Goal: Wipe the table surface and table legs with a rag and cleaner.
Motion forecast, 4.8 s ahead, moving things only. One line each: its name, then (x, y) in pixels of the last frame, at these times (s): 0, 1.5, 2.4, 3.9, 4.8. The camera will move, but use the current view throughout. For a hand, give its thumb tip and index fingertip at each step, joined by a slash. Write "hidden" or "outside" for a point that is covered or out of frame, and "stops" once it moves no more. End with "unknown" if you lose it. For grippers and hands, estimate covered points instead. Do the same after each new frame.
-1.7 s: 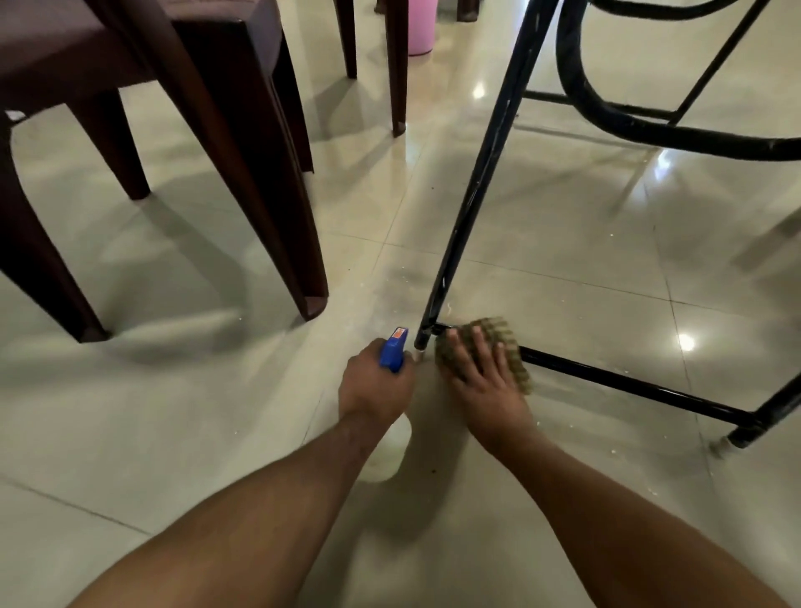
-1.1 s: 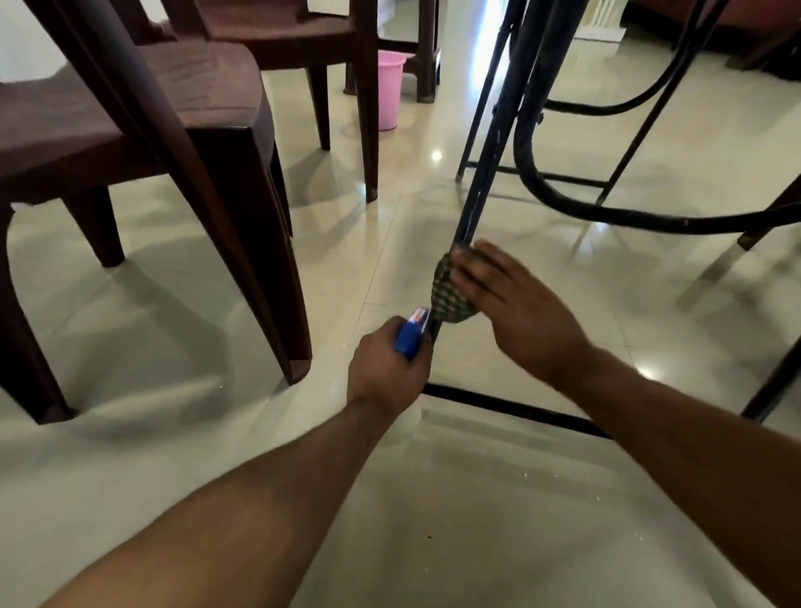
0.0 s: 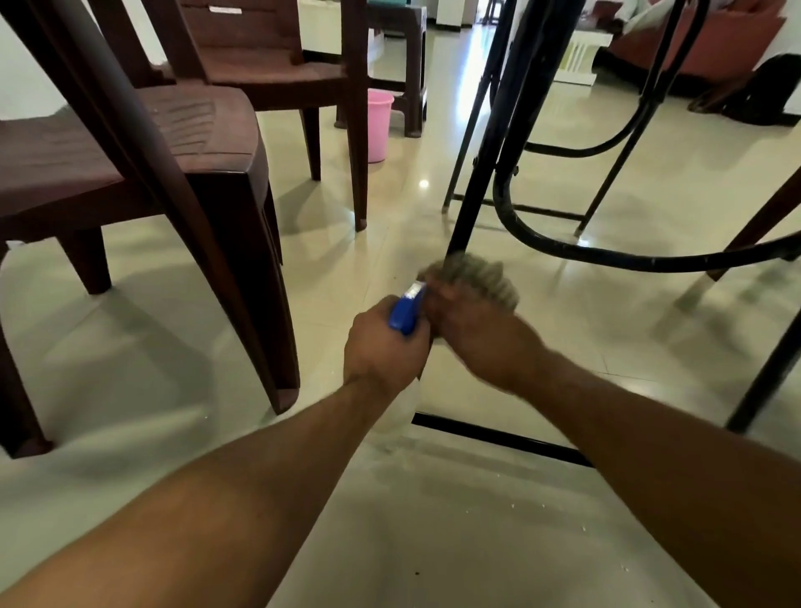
white spray bottle with blue nozzle: (403, 315) (396, 395) (699, 477) (754, 373) (733, 306)
green checkered rag: (473, 282) (437, 463) (735, 460) (785, 409) outside
left hand: (420, 310)/(415, 324) (408, 391)/(400, 405) (717, 486)/(706, 493) (768, 381)/(758, 394) (765, 312)/(749, 319)
right hand: (448, 321)/(421, 299) (464, 472)/(417, 450) (688, 492)/(741, 455) (766, 480)/(770, 395) outside

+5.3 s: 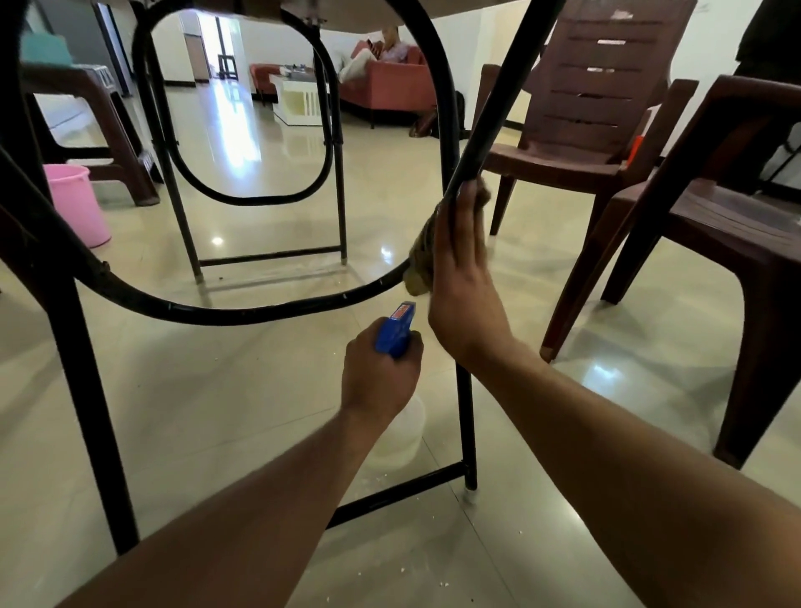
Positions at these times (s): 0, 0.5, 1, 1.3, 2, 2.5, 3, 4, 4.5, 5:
white spray bottle with blue nozzle: (393, 335) (391, 360) (393, 427) (397, 468) (391, 522) hidden hidden outside outside outside
green checkered rag: (432, 248) (440, 331) (459, 465) (453, 509) (489, 506) hidden hidden outside outside outside
left hand: (413, 330)/(411, 336) (410, 356)/(404, 371) (407, 426)/(395, 446) (405, 484)/(399, 497) (431, 545)/(404, 559) unknown
right hand: (451, 279)/(454, 199) (474, 376)/(442, 323) (488, 500)/(448, 457) (471, 503)/(439, 473) (484, 550)/(464, 494) unknown

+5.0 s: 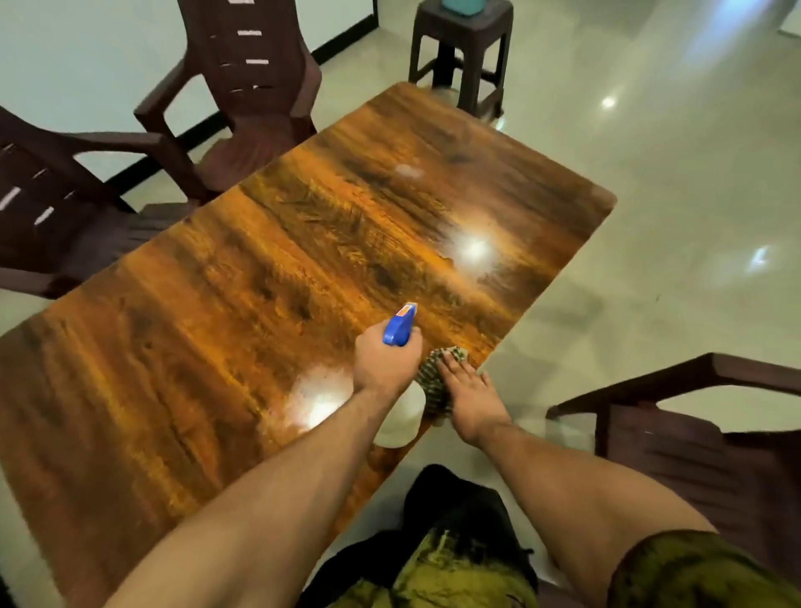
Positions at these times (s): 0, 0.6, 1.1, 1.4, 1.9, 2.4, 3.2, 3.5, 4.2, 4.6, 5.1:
white spray bottle with blue nozzle: (398, 330) (560, 181) (569, 120) (537, 105) (531, 127) (566, 119) (532, 153) (568, 188) (521, 273) (506, 289) (471, 276)
green checkered rag: (438, 377) (562, 244) (578, 187) (543, 157) (515, 159) (519, 147) (474, 182) (563, 158) (493, 269) (478, 279) (420, 263)
left hand: (412, 329)/(399, 352) (569, 183)/(567, 192) (576, 117)/(576, 129) (541, 102)/(548, 110) (526, 125)/(546, 122) (557, 116)/(579, 114) (522, 149)/(527, 151) (558, 188)/(562, 185) (513, 270)/(516, 269) (499, 285)/(502, 287) (469, 272)/(464, 276)
right hand: (458, 403)/(441, 353) (572, 262)/(562, 223) (598, 193)/(580, 169) (556, 166)/(535, 138) (526, 157)/(497, 148) (537, 148)/(510, 150) (470, 167)/(456, 182) (556, 146)/(561, 161) (493, 266)/(489, 276) (475, 281)/(473, 284) (425, 257)/(414, 260)

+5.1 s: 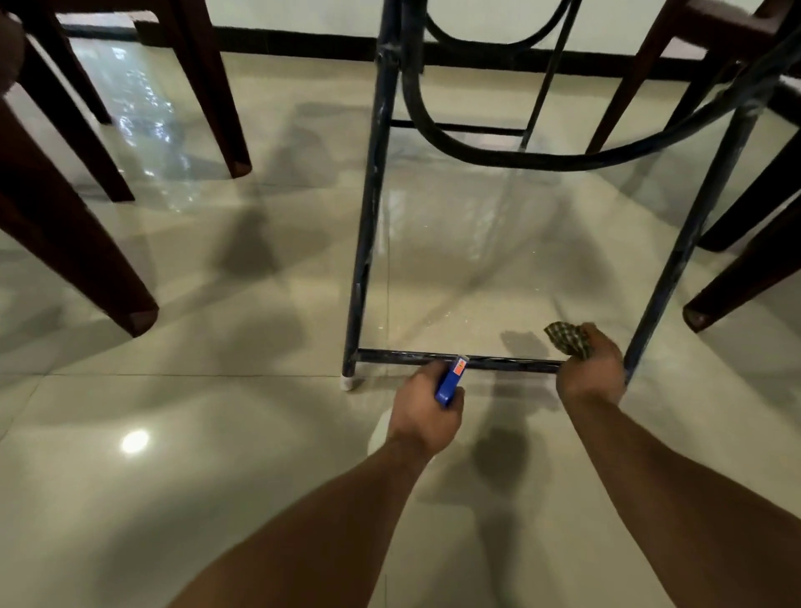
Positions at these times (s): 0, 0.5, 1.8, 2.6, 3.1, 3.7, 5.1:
white spray bottle with blue nozzle: (448, 386) (527, 395) (392, 384) (325, 381) (315, 386) (312, 347) (327, 231)
green checkered rag: (569, 340) (564, 359) (421, 370) (408, 349) (349, 351) (351, 342) (373, 151)
left hand: (458, 386)/(459, 368) (537, 394)/(523, 410) (409, 379)/(405, 389) (338, 376)/(332, 392) (329, 377)/(326, 391) (332, 341)/(326, 356) (352, 223)/(339, 247)
right hand: (578, 364)/(586, 332) (577, 382)/(570, 346) (428, 388)/(416, 349) (405, 383)/(419, 338) (361, 389)/(324, 349) (356, 370)/(331, 345) (389, 158)/(347, 118)

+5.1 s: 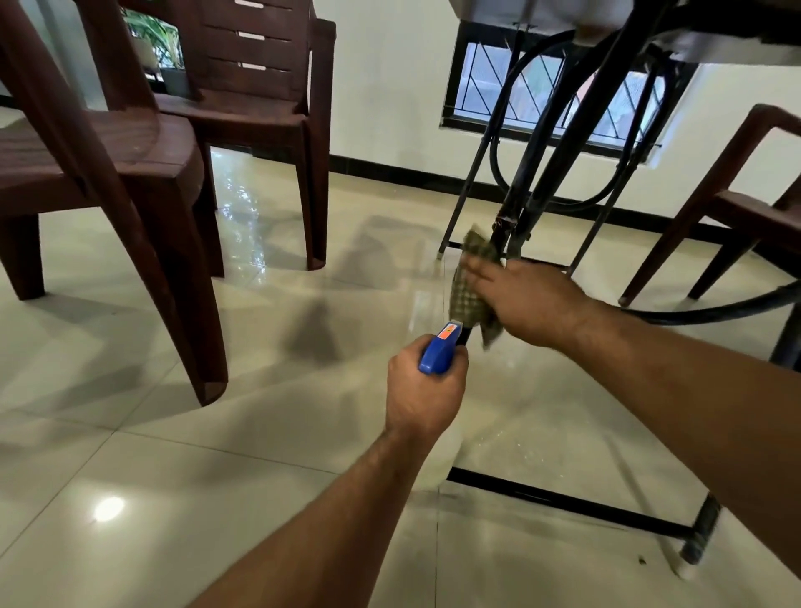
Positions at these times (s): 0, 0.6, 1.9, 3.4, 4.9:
white spray bottle with blue nozzle: (437, 353) (445, 376) (405, 433) (689, 516) (729, 374)
green checkered rag: (474, 288) (505, 242) (446, 386) (693, 548) (781, 368)
left hand: (458, 349)/(448, 370) (465, 372)/(456, 388) (426, 431)/(422, 442) (717, 537)/(707, 544) (758, 383)/(746, 393)
right hand: (488, 297)/(457, 261) (535, 265)/(512, 222) (448, 400)/(447, 398) (690, 558)/(703, 546) (758, 380)/(772, 348)

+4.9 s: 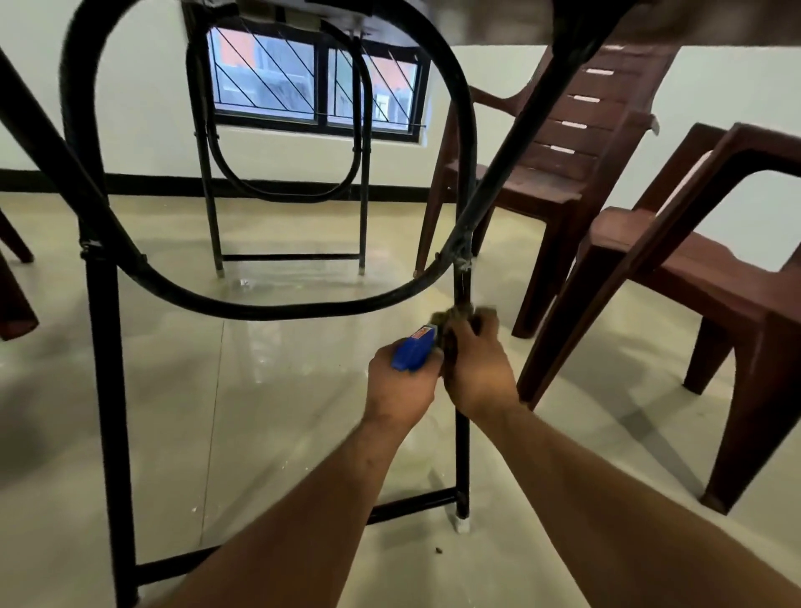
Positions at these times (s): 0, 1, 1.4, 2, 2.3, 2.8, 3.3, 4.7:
white spray bottle with blue nozzle: (412, 351) (416, 363) (414, 380) (408, 397) (412, 412) (401, 423) (361, 428) (407, 532)
green checkered rag: (456, 328) (446, 265) (447, 287) (451, 365) (452, 457) (453, 477) (435, 528) outside
left hand: (433, 352)/(429, 364) (438, 363)/(432, 368) (433, 378)/(428, 388) (429, 397)/(425, 409) (428, 413)/(420, 431) (416, 421)/(408, 438) (376, 428)/(364, 446) (434, 550)/(398, 583)
right hand: (442, 346)/(447, 311) (454, 270)/(468, 251) (434, 298)/(468, 273) (451, 377)/(465, 367) (450, 472)/(455, 454) (459, 482)/(460, 472) (460, 543)/(442, 485) outside/(508, 598)

